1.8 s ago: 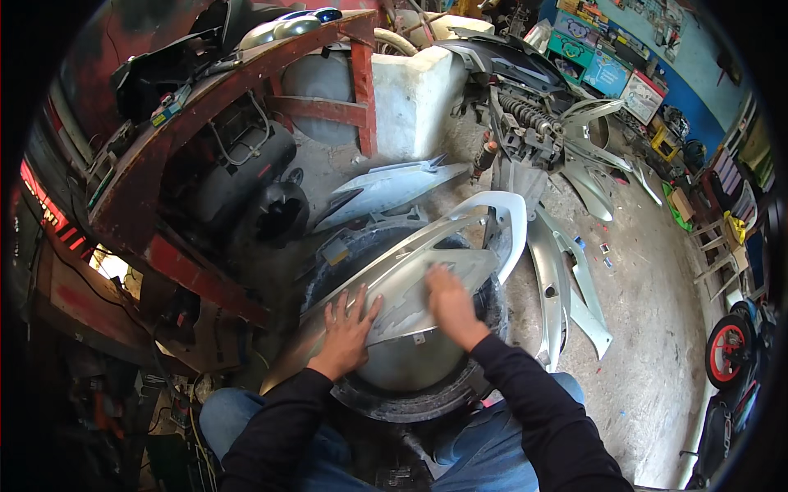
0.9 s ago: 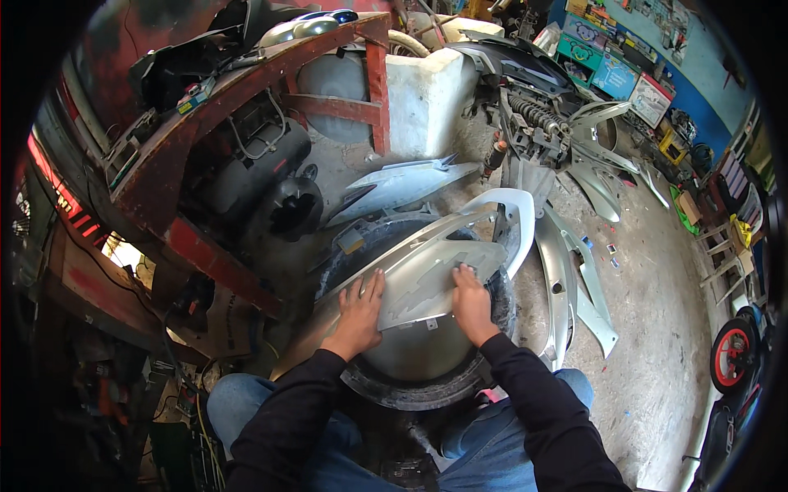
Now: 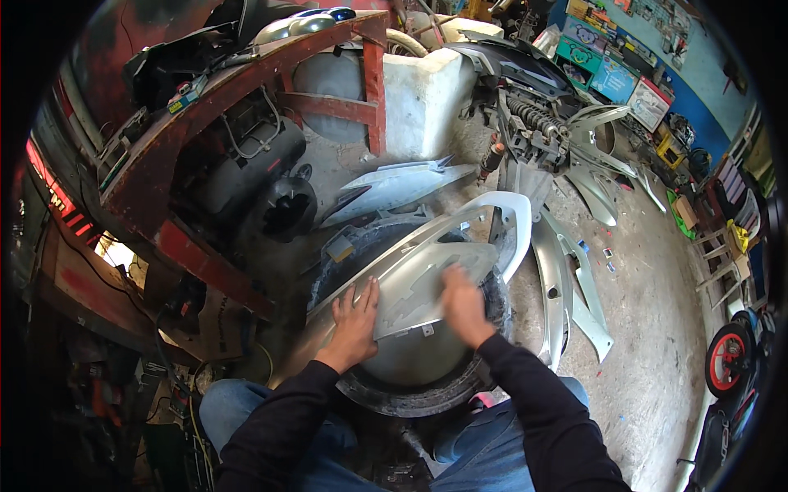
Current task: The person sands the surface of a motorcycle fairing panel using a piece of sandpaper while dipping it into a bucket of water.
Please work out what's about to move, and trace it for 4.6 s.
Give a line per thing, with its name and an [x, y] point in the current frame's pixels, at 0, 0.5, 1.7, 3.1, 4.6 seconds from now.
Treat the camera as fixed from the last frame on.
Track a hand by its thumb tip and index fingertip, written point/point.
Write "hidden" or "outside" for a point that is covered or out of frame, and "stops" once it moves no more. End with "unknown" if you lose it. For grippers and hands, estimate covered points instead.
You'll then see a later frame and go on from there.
grey sandpaper piece: [452, 269] [462, 251] [461, 285] [466, 356] [421, 333]
right hand: [444, 290]/[441, 274] [447, 275]/[446, 259] [467, 287]/[461, 278] [472, 351]/[464, 340] [427, 318]/[426, 317]

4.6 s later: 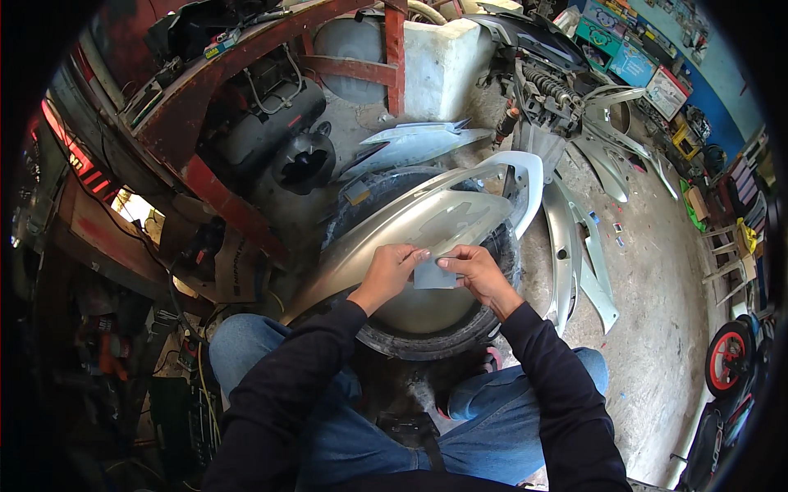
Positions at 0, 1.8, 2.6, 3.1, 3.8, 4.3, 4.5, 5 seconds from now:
grey sandpaper piece: [435, 273] [437, 290] [428, 299] [449, 284] [454, 229] [439, 229] [420, 237] [436, 225]
left hand: [427, 249]/[427, 254] [411, 301]/[410, 283] [426, 299]/[429, 304] [442, 294]/[443, 295] [390, 288]/[388, 218] stops
right hand: [441, 258]/[440, 258] [441, 282]/[444, 279] [438, 291]/[432, 287] [454, 281]/[449, 268] [453, 222]/[455, 210] [441, 242]/[435, 227] [428, 256]/[415, 236] [440, 243]/[435, 224]

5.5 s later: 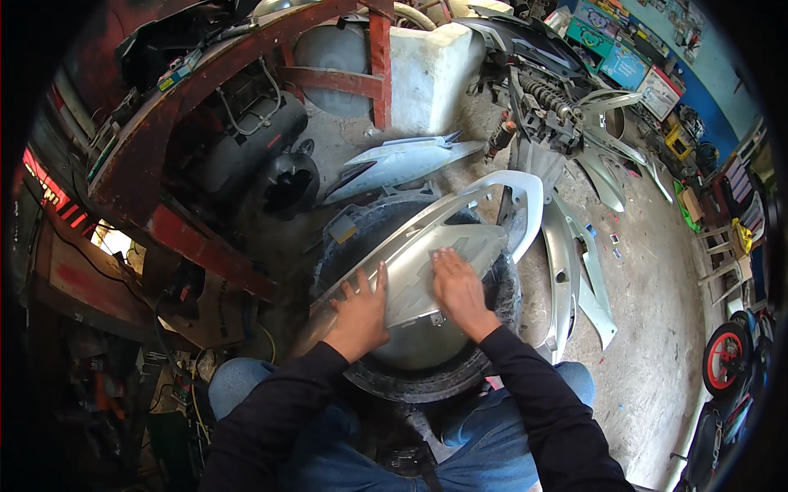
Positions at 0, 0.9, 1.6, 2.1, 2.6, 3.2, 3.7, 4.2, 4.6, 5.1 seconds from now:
silver motorcycle fairing panel: [405, 266] [405, 262] [408, 263] [407, 265] [407, 268] [409, 265] [391, 240] [391, 242] [392, 244] [386, 247]
grey sandpaper piece: [440, 253] [420, 274] [432, 268] [448, 249] [389, 268] [390, 271] [362, 241] [365, 243] [370, 249] [405, 276]
grey sandpaper piece with tan backing: hidden hidden hidden hidden hidden hidden [426, 316] [428, 298] [428, 304] [433, 300]
left hand: [379, 330]/[380, 262] [378, 333]/[392, 267] [378, 333]/[391, 268] [386, 333]/[391, 265] [385, 262]/[374, 249] [389, 327]/[378, 256] [367, 286]/[344, 223] [372, 292]/[348, 223] [375, 293]/[357, 225] [405, 294]/[414, 250]
right hand: [435, 279]/[432, 257] [428, 285]/[424, 261] [431, 278]/[430, 257] [450, 255]/[445, 247] [455, 271]/[453, 258] [415, 322]/[413, 300] [425, 312]/[427, 310] [451, 295]/[451, 292] [462, 301]/[456, 297] [459, 299]/[446, 285]

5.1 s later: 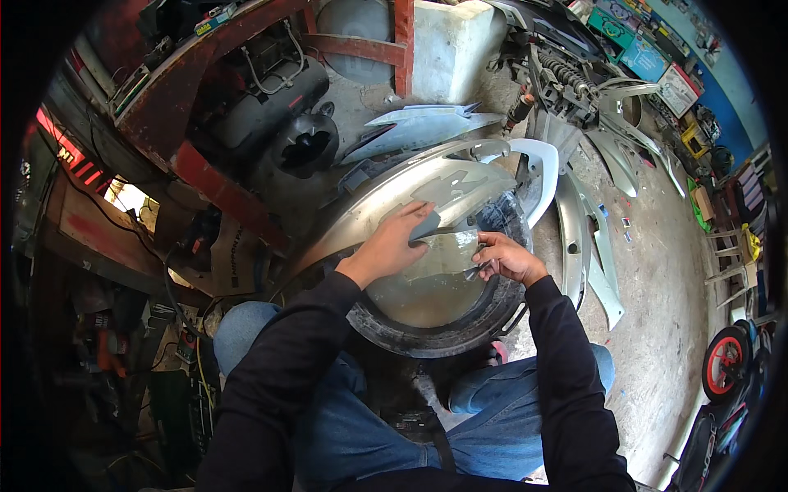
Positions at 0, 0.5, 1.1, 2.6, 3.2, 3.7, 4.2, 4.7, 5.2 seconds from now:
silver motorcycle fairing panel: [404, 197] [404, 197] [404, 197] [404, 197] [407, 194] [409, 196] [413, 213] stops
grey sandpaper piece: [422, 224] [414, 228] [418, 233] [424, 244] hidden hidden hidden hidden hidden
grey sandpaper piece with tan backing: [448, 253] [453, 246] [456, 234] [455, 248] [457, 272] [446, 264] [485, 202] [451, 204] [456, 200]
left hand: [421, 242]/[433, 199] [415, 242]/[424, 203] [437, 239]/[425, 221] [435, 249]/[438, 239] [394, 227]/[405, 221] [375, 250]/[348, 188] [397, 268]/[369, 218] [386, 272]/[373, 211] [382, 272]/[369, 214]
right hand: [474, 253]/[461, 241] [474, 238]/[477, 241] [472, 233]/[464, 225] [458, 261]/[458, 254] [457, 267]/[455, 263] [451, 260]/[448, 253] [480, 213]/[473, 190] [447, 226]/[440, 202] [443, 226]/[435, 202]

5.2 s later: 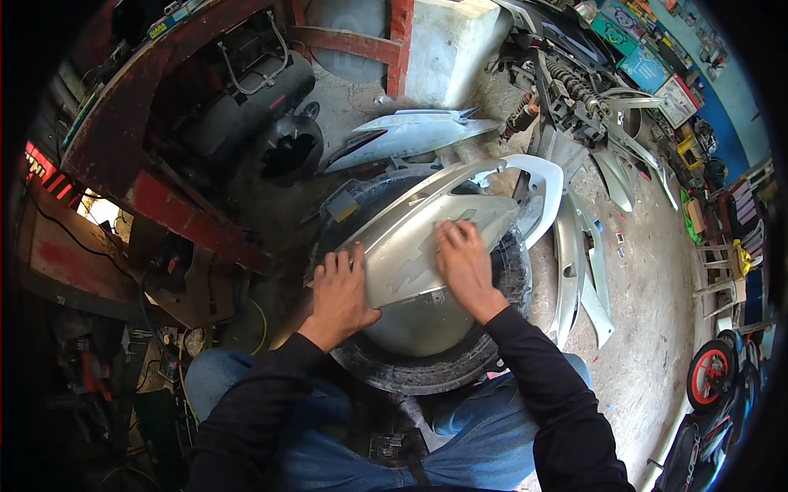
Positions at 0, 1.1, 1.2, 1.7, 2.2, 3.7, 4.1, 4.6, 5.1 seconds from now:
grey sandpaper piece with tan backing: [453, 228] [468, 217] [473, 214] [463, 224] [473, 227] [467, 230] [470, 228] [467, 222] [465, 220]
left hand: [370, 305]/[357, 242] [363, 306]/[351, 244] [361, 307]/[351, 245] [358, 312]/[352, 249] [363, 315]/[357, 253] [367, 317]/[357, 254] [393, 317]/[379, 237] [406, 311]/[400, 234] [406, 311]/[398, 237]
right hand: [438, 256]/[430, 229] [460, 232]/[457, 209] [458, 234]/[453, 212] [454, 244]/[448, 219] [462, 249]/[460, 222] [458, 250]/[454, 223] [462, 251]/[461, 226] [453, 249]/[456, 224] [450, 249]/[449, 229]

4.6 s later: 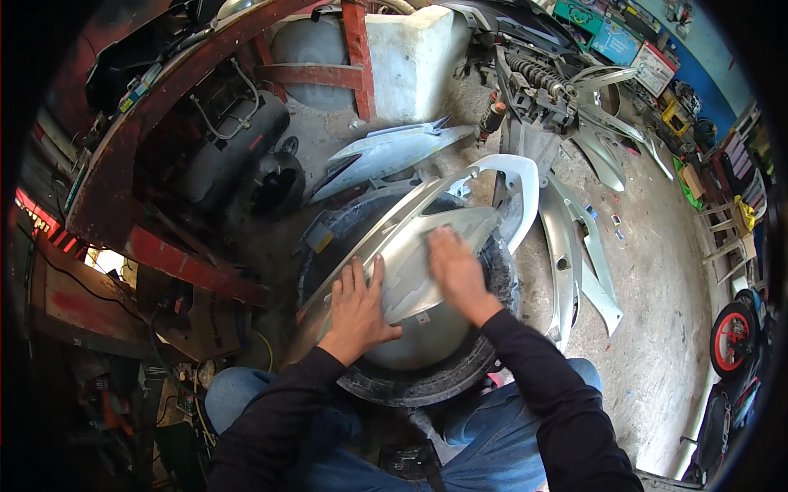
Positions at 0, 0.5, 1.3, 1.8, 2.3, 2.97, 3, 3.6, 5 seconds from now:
grey sandpaper piece with tan backing: [441, 232] [439, 231] [428, 247] [419, 256] [425, 254] [424, 254] [426, 252] [454, 228] [449, 241]
right hand: [431, 260]/[430, 236] [428, 261]/[425, 242] [427, 264]/[422, 253] [432, 261]/[428, 248] [426, 266]/[421, 248] [434, 256]/[436, 233] [435, 256]/[437, 233] [437, 262]/[438, 238] [446, 255]/[446, 235]

